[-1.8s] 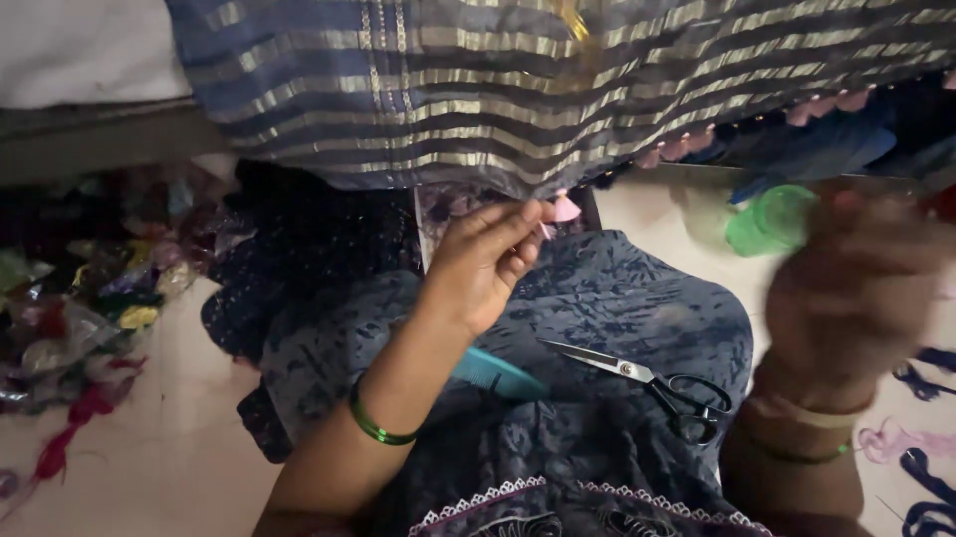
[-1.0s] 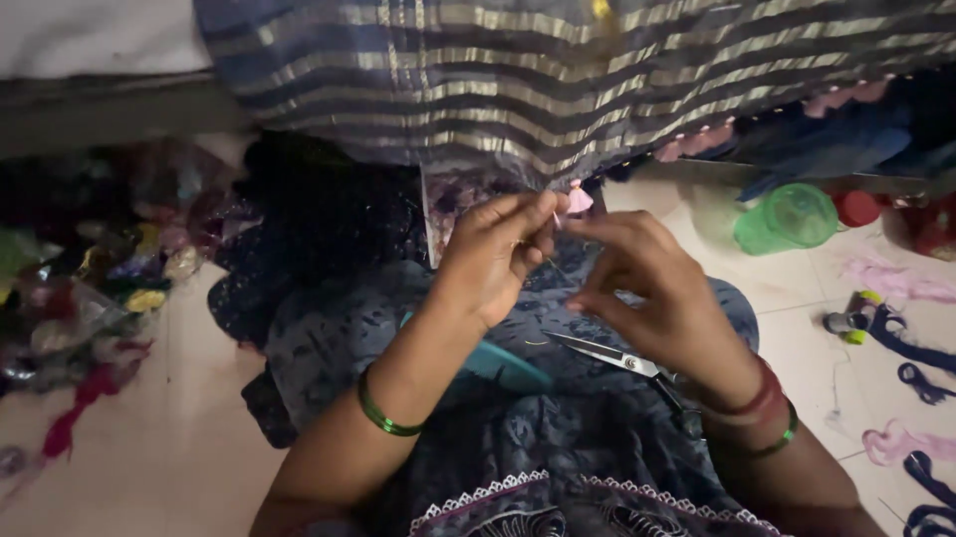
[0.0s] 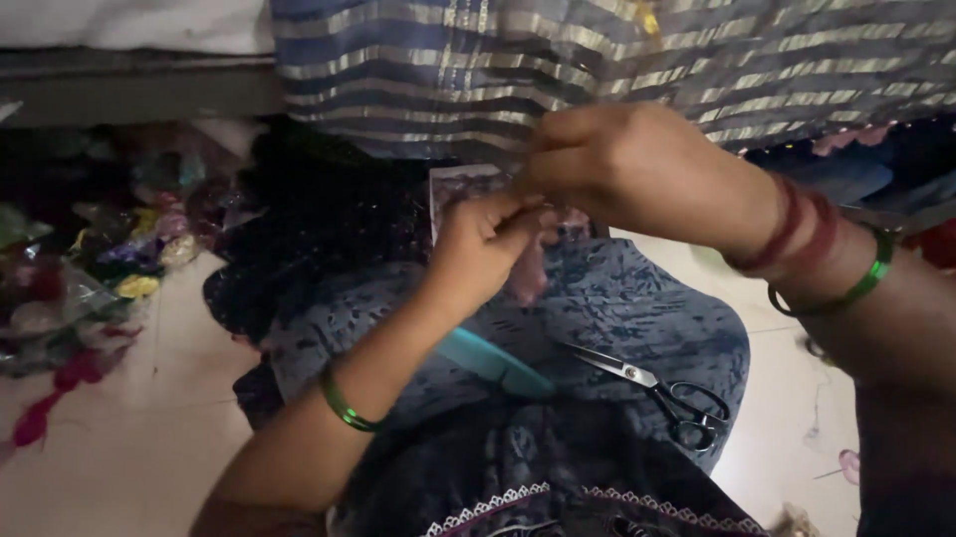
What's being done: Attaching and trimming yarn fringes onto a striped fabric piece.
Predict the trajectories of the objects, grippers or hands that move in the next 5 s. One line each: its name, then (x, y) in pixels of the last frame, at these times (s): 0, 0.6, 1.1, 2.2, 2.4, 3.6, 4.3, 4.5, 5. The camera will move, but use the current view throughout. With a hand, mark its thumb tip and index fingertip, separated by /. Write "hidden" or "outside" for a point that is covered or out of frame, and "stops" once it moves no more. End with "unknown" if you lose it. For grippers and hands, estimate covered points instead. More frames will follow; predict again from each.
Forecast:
pink yarn tassel: (529, 272) hidden hidden hidden hidden (583, 238) stops
thin gold thread: hidden hidden (532, 211) hidden hidden (556, 203) (559, 214) stops
left hand: (546, 218)/(555, 219) (555, 218)/(555, 212) (545, 218)/(542, 206) (531, 213)/(535, 208) (542, 213)/(541, 207) (539, 208)/(530, 194) (555, 225)/(560, 209) (553, 225)/(552, 220) (546, 208)/(547, 196)
right hand: (554, 197)/(528, 175) (568, 188)/(564, 160) (584, 227)/(567, 214) (545, 187)/(531, 179) (551, 181)/(541, 168) (579, 209)/(578, 213) (600, 223)/(577, 206) (586, 216)/(572, 190) (575, 211)/(562, 191)

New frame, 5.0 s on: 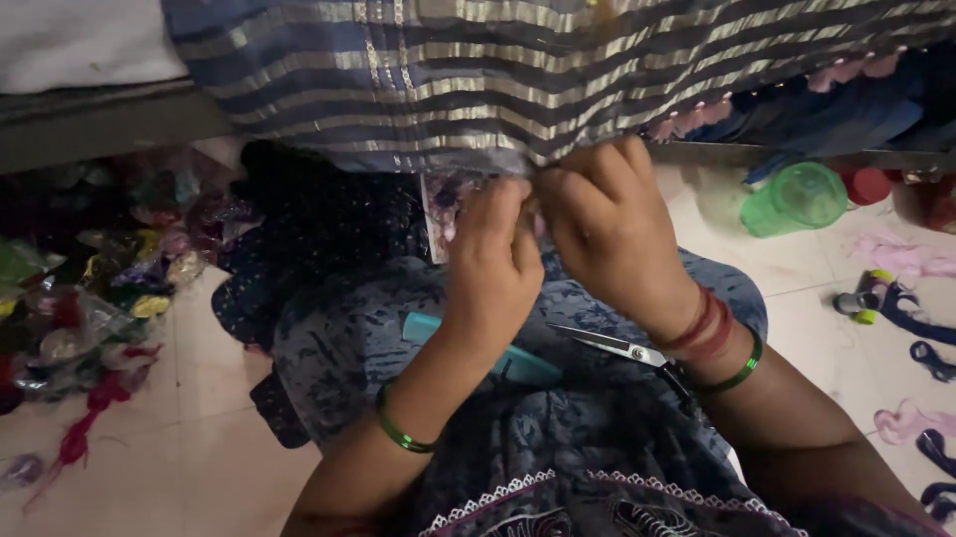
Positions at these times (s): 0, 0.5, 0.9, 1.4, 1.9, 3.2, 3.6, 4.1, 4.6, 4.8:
thin gold thread: (544, 205) (548, 206) (551, 204) (539, 203) (541, 199) (545, 174) (567, 194) (567, 190) (546, 192) (524, 185)
left hand: (525, 199)/(524, 186) (536, 234)/(539, 224) (553, 237)/(541, 221) (514, 223)/(523, 204) (521, 196)/(517, 199) (533, 190)/(527, 187) (545, 200)/(539, 196) (522, 172)/(513, 171) (552, 212)/(544, 211) (528, 204)/(521, 204)
right hand: (556, 199)/(538, 180) (570, 173)/(569, 163) (561, 221)/(563, 211) (571, 211)/(568, 195) (607, 213)/(569, 191) (563, 189)/(566, 172) (624, 178)/(637, 159) (603, 184)/(616, 178) (574, 270)/(565, 259) (626, 332)/(622, 318)

